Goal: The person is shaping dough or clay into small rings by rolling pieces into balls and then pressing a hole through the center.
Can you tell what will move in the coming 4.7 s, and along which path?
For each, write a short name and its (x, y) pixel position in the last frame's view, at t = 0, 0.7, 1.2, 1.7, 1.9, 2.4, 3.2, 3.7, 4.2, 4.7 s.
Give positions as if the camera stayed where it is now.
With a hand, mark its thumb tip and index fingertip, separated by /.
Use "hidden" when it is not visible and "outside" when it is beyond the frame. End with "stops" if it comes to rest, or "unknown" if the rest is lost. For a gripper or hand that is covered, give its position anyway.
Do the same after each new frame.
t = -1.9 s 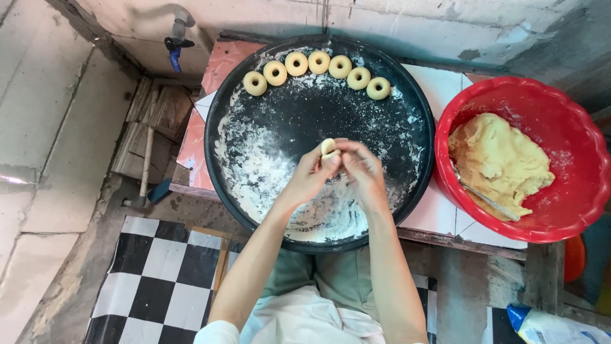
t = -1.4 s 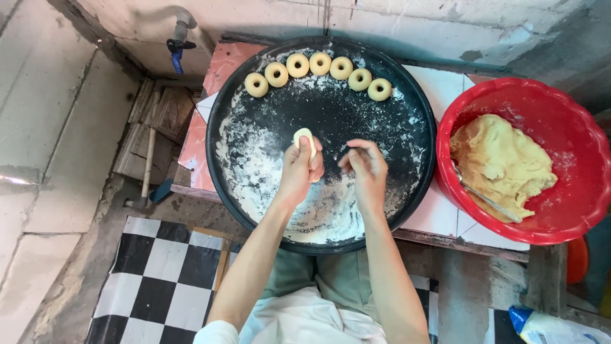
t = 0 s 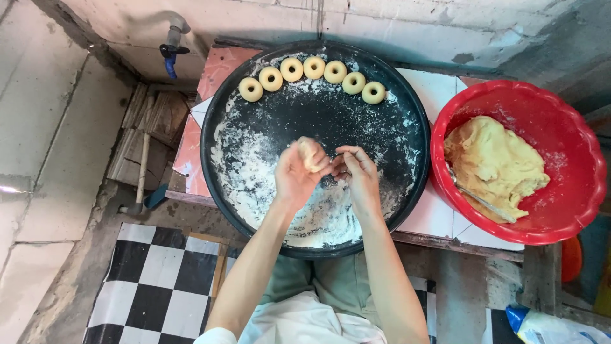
small piece of pale yellow dough: (310, 156) (331, 202) (337, 211) (344, 221) (350, 220) (363, 218) (313, 175) (308, 180) (330, 137) (324, 151)
left hand: (295, 141)/(313, 149) (317, 186)/(338, 132) (347, 253)/(346, 150) (358, 247)/(346, 161) (373, 227)/(351, 132) (374, 242)/(369, 185) (322, 176)/(324, 159) (307, 174)/(301, 147) (307, 150)/(303, 134) (291, 155)/(302, 136)
right hand: (347, 153)/(337, 152) (351, 157)/(346, 143) (356, 174)/(352, 154) (383, 174)/(380, 148) (372, 191)/(370, 162) (425, 168)/(423, 142) (339, 185)/(341, 166) (306, 204)/(314, 174) (340, 149)/(334, 134) (322, 159)/(330, 128)

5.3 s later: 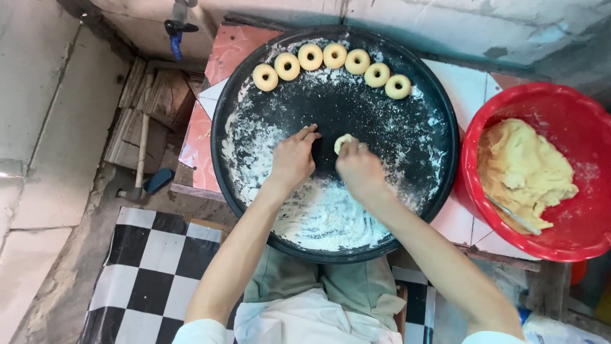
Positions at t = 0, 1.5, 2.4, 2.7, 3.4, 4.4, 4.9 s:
small piece of pale yellow dough: (343, 143) (336, 129) (340, 128) (343, 143) (346, 146) (341, 147) (339, 149)
left hand: (306, 150)/(319, 137) (302, 154)/(320, 141) (304, 151)/(319, 140) (304, 152)/(320, 141) (305, 161)/(322, 141) (302, 171)/(320, 154) (300, 173)/(320, 159)
right hand: (350, 153)/(350, 147) (334, 144)/(337, 125) (349, 142)/(342, 132) (343, 153)/(350, 121) (349, 162)/(346, 160) (345, 168)/(339, 146) (344, 145)/(346, 122)

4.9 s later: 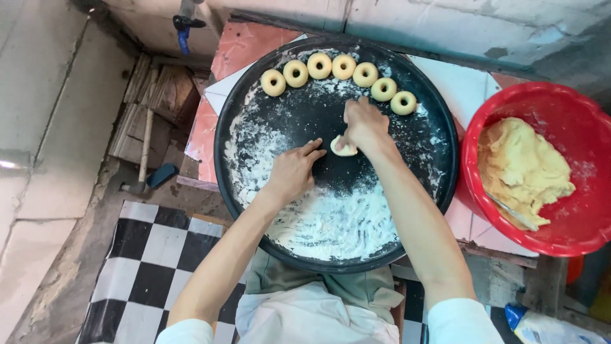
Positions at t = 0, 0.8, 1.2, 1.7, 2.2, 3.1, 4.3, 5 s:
small piece of pale yellow dough: (343, 146) (343, 152) (334, 141) (344, 153) (340, 148) (345, 145) (336, 144) (365, 151)
left hand: (304, 169)/(324, 155) (304, 167)/(326, 156) (304, 165)/(324, 156) (304, 164)/(325, 156) (306, 162)/(324, 153) (307, 160)/(324, 154) (311, 158)/(325, 154) (314, 154)/(327, 153)
right hand: (347, 142)/(350, 120) (340, 158)/(346, 115) (341, 143)/(339, 141) (339, 161)/(344, 135) (347, 167)/(344, 155) (351, 157)/(350, 149) (337, 139)/(341, 128) (360, 157)/(382, 116)

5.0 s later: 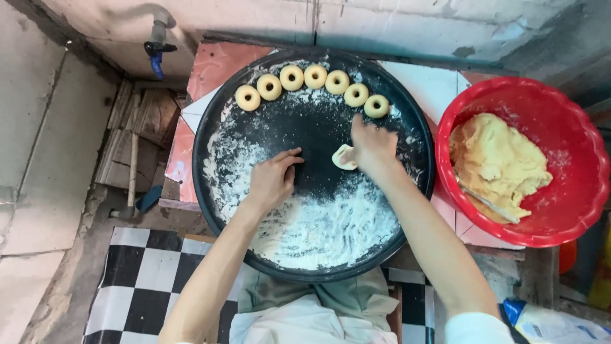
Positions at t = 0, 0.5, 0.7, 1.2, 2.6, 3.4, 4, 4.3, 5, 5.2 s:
small piece of pale yellow dough: (344, 158) (336, 148) (337, 146) (332, 144) (292, 153) (295, 139) (310, 139) (318, 139) (309, 130) (318, 142)
left hand: (290, 165)/(304, 163) (294, 170)/(304, 165) (294, 168)/(303, 163) (294, 169)/(304, 164) (267, 162)/(278, 144) (273, 171)/(281, 154) (270, 171)/(280, 157) (271, 166)/(282, 157) (272, 162)/(283, 156) (272, 161)/(284, 155)
right hand: (340, 164)/(357, 122) (345, 136)/(337, 126) (349, 161)/(332, 147) (332, 144)/(337, 126) (300, 162)/(296, 158) (302, 151)/(300, 143) (288, 129)/(285, 128) (320, 150)/(321, 143) (315, 137)/(310, 125) (323, 157)/(323, 145)

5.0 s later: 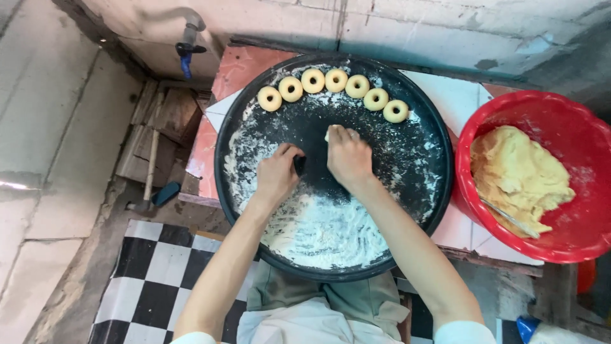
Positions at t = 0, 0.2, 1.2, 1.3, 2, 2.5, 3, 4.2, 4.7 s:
small piece of pale yellow dough: (329, 135) (337, 147) (331, 137) (327, 136) (326, 126) (316, 117) hidden (360, 150) (365, 146)
right hand: (335, 142)/(331, 130) (342, 162)/(342, 150) (339, 144)/(340, 142) (340, 148)/(340, 141) (334, 144)/(328, 137) (326, 104)/(323, 103) (339, 153)/(340, 146) (356, 151)/(365, 132) (369, 154)/(369, 149)

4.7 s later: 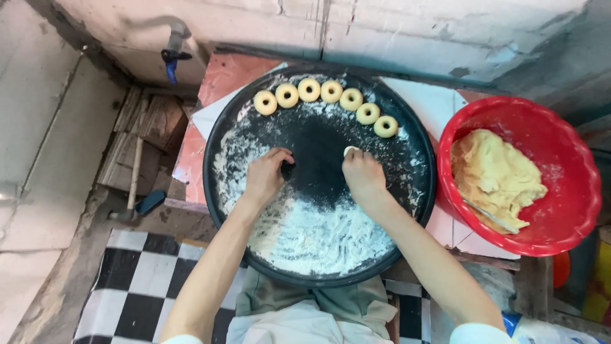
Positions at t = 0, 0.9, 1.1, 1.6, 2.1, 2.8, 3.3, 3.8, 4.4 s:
small piece of pale yellow dough: (350, 151) (340, 147) (335, 135) (309, 154) (279, 156) (289, 151) (278, 138) (328, 163) (325, 158)
left hand: (279, 164)/(292, 165) (280, 162)/(293, 164) (278, 162)/(292, 163) (274, 154)/(287, 153) (269, 155)/(278, 147) (272, 153)/(275, 144) (270, 160)/(274, 145) (269, 154)/(278, 147) (277, 167)/(283, 151)
right hand: (354, 158)/(354, 154) (346, 151)/(341, 148) (337, 125)/(336, 123) (326, 171)/(319, 157) (280, 142)/(280, 136) (294, 161)/(298, 130) (280, 145)/(276, 134) (322, 171)/(334, 143) (329, 179)/(326, 168)

